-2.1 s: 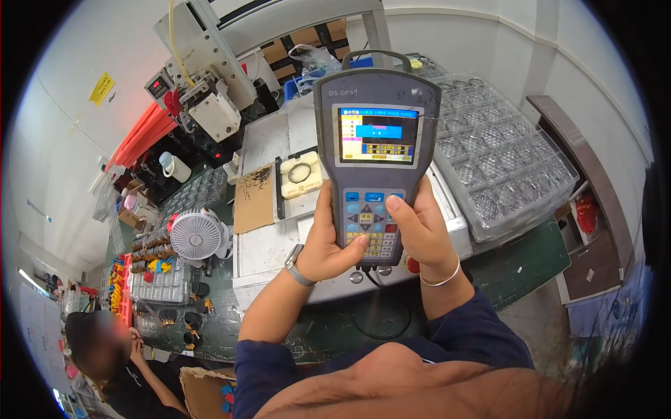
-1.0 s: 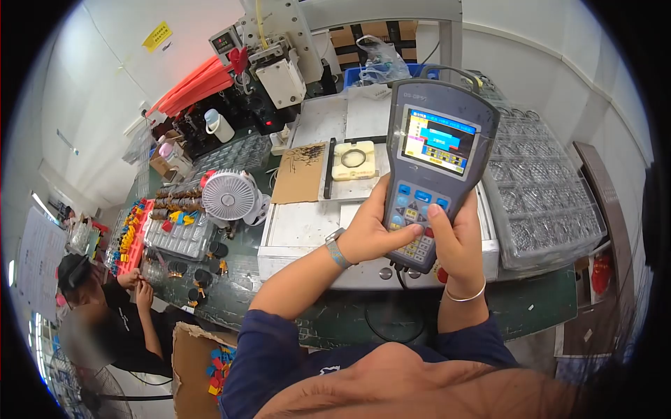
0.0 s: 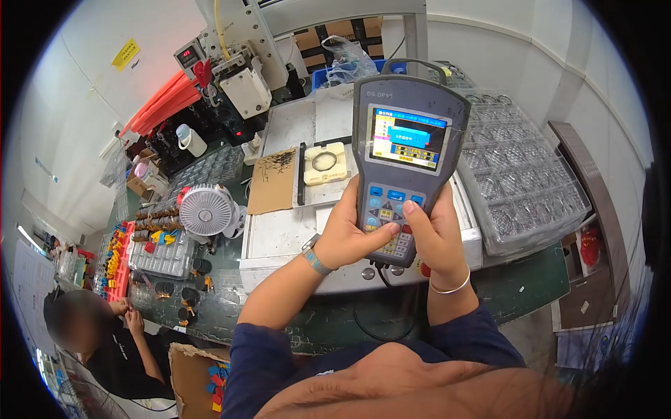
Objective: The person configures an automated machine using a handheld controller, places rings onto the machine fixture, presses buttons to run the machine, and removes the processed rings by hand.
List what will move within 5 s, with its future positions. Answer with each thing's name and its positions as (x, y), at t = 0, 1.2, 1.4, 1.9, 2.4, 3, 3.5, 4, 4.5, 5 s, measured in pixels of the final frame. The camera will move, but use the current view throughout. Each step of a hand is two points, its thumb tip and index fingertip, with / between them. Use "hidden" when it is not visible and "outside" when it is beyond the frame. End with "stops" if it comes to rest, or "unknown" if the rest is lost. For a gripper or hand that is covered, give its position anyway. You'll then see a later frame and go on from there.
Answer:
grey handheld controller: (405, 168) (400, 166) (399, 166) (402, 168) (404, 170) (418, 168) (408, 171) (415, 174) (421, 177) hidden
right hand: (407, 204)/(413, 166) (410, 202)/(414, 165) (413, 200)/(414, 165) (400, 214)/(414, 170) (400, 210)/(412, 171) (415, 192)/(428, 163) (407, 228)/(430, 155) (418, 210)/(426, 169) (442, 235)/(453, 181) (466, 325)/(521, 340)

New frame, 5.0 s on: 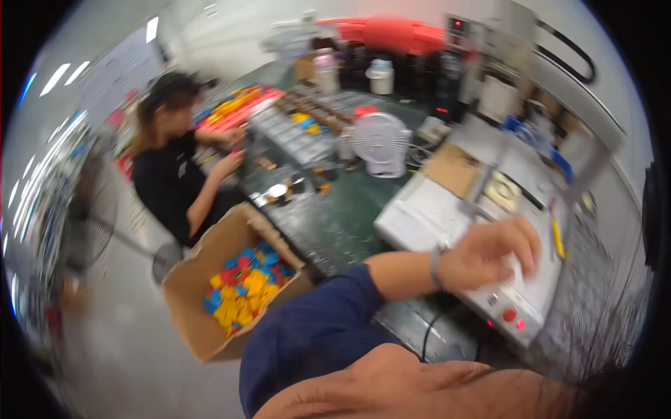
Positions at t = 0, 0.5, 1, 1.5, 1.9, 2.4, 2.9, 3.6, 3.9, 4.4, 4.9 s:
stained cardboard piece: (453, 170) (453, 170) (453, 170) (453, 170) (453, 170) (453, 170) (461, 171) (470, 152) (472, 136) (462, 170) (461, 174)
left hand: (507, 279)/(522, 274) (351, 399)/(370, 392) (340, 408)/(347, 390) (465, 369)/(481, 362) (531, 370)/(550, 359) (544, 351)/(550, 357) (471, 181)/(448, 146) (477, 171)/(455, 141) (473, 151)/(447, 136) (470, 192)/(454, 161) (478, 170)/(475, 144)
right hand: (563, 337)/(579, 361) (408, 284)/(427, 264) (456, 292)/(468, 276) (460, 296)/(469, 280) (459, 298)/(469, 281) (457, 301)/(471, 283) (453, 302)/(468, 283) (453, 306)/(469, 285) (501, 340)/(527, 319) (511, 341)/(524, 328) (577, 233)/(577, 237)

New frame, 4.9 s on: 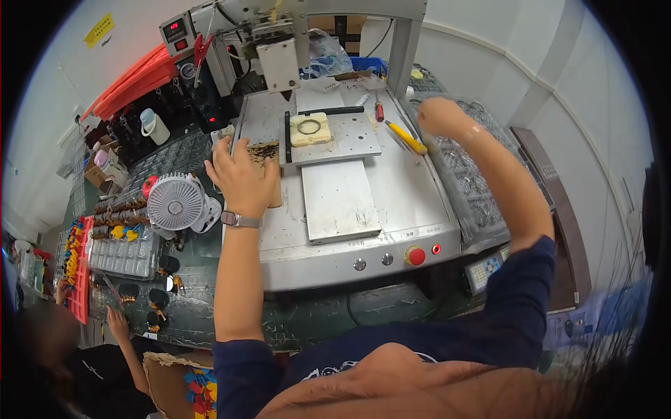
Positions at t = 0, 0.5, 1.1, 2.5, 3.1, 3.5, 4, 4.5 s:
bunch of dark metal rings: hidden hidden hidden (476, 98) (395, 92) (348, 151) (342, 179) (362, 150)
left hand: (267, 162)/(244, 141) (271, 163)/(248, 140) (267, 162)/(246, 139) (273, 164)/(254, 139) (307, 171)/(284, 140) (337, 160)/(338, 148) (340, 178)/(327, 155) (388, 310)/(388, 298)
right hand: (425, 121)/(427, 123) (418, 100)/(420, 97) (439, 98)/(447, 93) (476, 98)/(479, 97) (400, 97)/(400, 94) (346, 158)/(343, 149) (335, 170)/(329, 168) (360, 140)/(357, 140)

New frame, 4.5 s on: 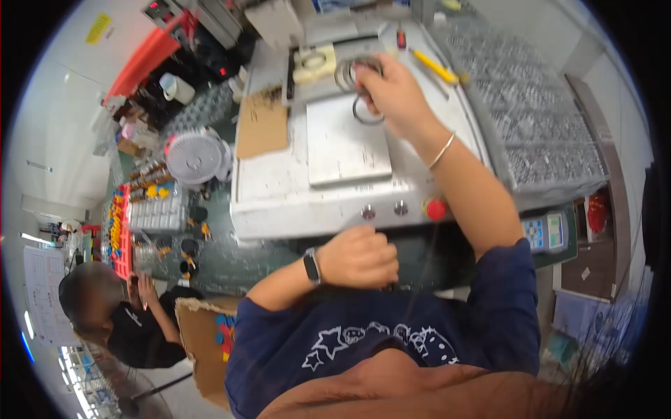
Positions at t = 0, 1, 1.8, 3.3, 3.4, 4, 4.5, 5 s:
dark metal ring: (313, 61) (313, 61) (320, 83) (259, 220) (255, 219) (245, 231) (246, 239) (242, 239)
bunch of dark metal rings: (359, 80) (371, 79) (366, 79) (344, 88) stops
left hand: (392, 272)/(390, 259) (378, 243)/(377, 238) (336, 85)/(297, 76) (293, 214)/(153, 237) (291, 214)/(151, 228) (282, 219)/(158, 223) (281, 227)/(163, 221) (276, 227)/(170, 213)
right hand: (353, 68)/(353, 70) (364, 69)/(361, 68) (359, 74)/(358, 69) (350, 74)/(351, 71) (351, 73)/(352, 70) (354, 71)/(356, 70) (355, 76)/(361, 77) (351, 78)/(364, 86)

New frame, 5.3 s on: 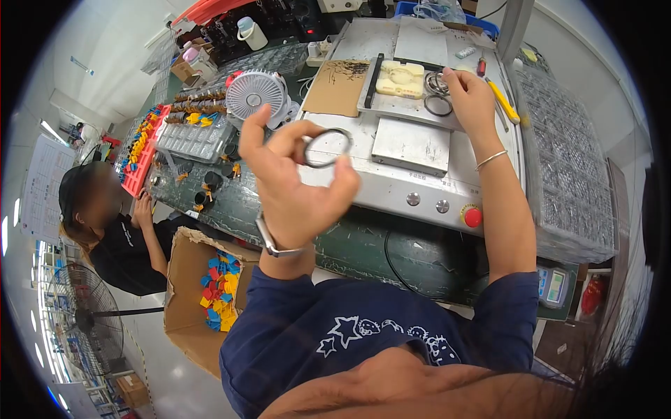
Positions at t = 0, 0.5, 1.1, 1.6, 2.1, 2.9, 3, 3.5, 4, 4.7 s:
stained cardboard piece: (335, 87) (335, 87) (335, 87) (335, 87) (335, 87) (335, 87) (335, 87) (335, 87) (335, 87) (349, 50)
dark metal ring: (327, 148) (264, 187) (228, 213) hidden hidden hidden hidden hidden hidden hidden
dark metal ring: hidden (414, 67) (402, 73) (399, 74) stops
left hand: (333, 155)/(258, 106) (248, 197)/(226, 193) (369, 63)/(364, 52) (386, 93)/(389, 76) (396, 99)/(391, 61) (294, 362)/(326, 364) (303, 372)/(335, 371) (306, 384)/(357, 370) (348, 187)/(365, 177) (357, 71)/(319, 44)
right hand: (443, 73)/(445, 82) (425, 66)/(420, 62) (420, 89)/(416, 76) (410, 96)/(410, 83) (413, 124)/(414, 109) unknown

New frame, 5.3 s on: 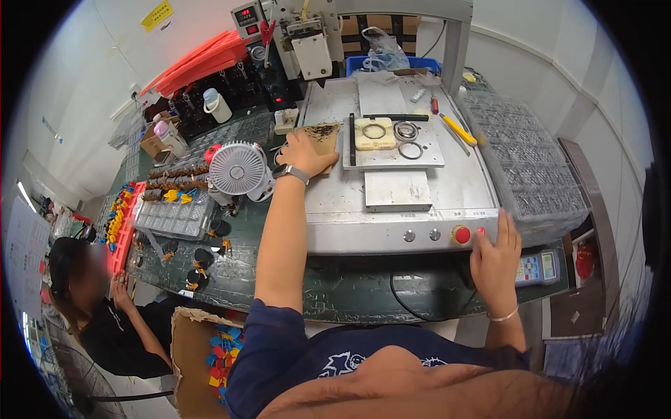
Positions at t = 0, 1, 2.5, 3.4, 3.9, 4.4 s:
dark metal ring: (410, 150) (411, 125) hidden hidden hidden hidden
left hand: (333, 156)/(297, 133) (345, 163)/(321, 133) outside unknown
right hand: (478, 246)/(482, 228) (412, 135)/(421, 131) outside (376, 149)/(374, 135) (409, 119)/(416, 106) (410, 123)/(416, 110)

